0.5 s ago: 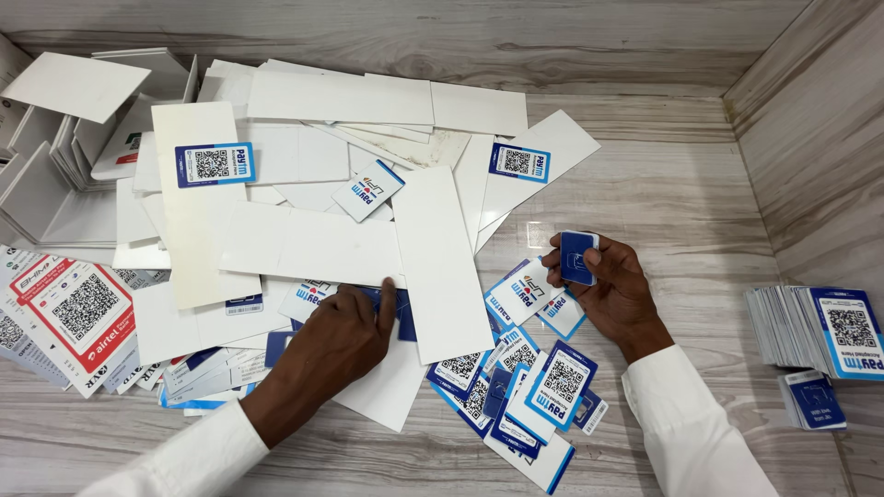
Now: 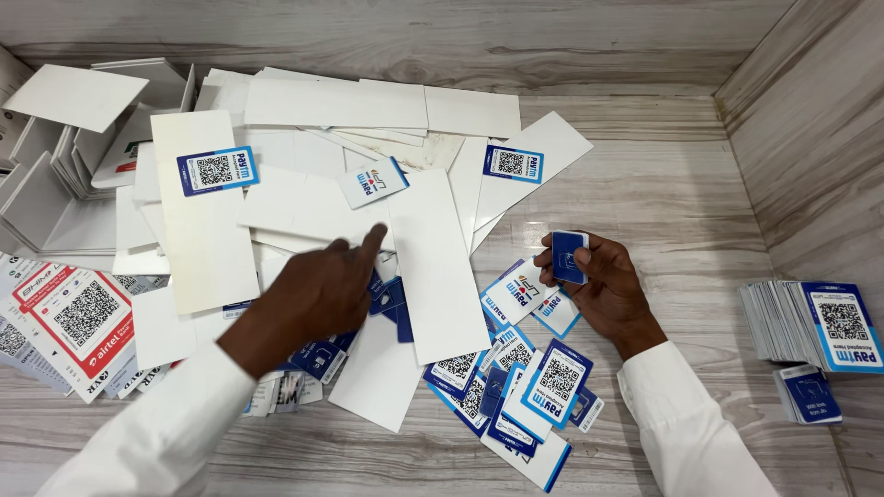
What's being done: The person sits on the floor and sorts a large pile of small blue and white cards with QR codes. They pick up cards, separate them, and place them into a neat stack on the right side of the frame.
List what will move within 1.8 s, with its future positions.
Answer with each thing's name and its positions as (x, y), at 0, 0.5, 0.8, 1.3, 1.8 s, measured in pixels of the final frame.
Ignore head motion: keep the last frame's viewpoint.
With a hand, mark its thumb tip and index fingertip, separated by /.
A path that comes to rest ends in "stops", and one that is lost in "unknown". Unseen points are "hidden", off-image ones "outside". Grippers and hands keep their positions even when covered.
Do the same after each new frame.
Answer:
small stack of dark blue cards: (568, 257) (569, 258) (567, 260) (564, 261) (544, 279)
bunch of loose dark blue cards: (387, 297) (394, 301) (389, 308) (411, 241) (526, 233)
long white sheet: (320, 217) (345, 178) stops
left hand: (359, 292)/(369, 229) (378, 342)/(399, 272) (386, 338)/(390, 282) (423, 237)/(419, 223) (527, 228)/(520, 214)
right hand: (581, 253)/(552, 243) (580, 254)/(552, 242) (577, 255)/(550, 244) (573, 263)/(546, 244) (553, 271)/(525, 253)

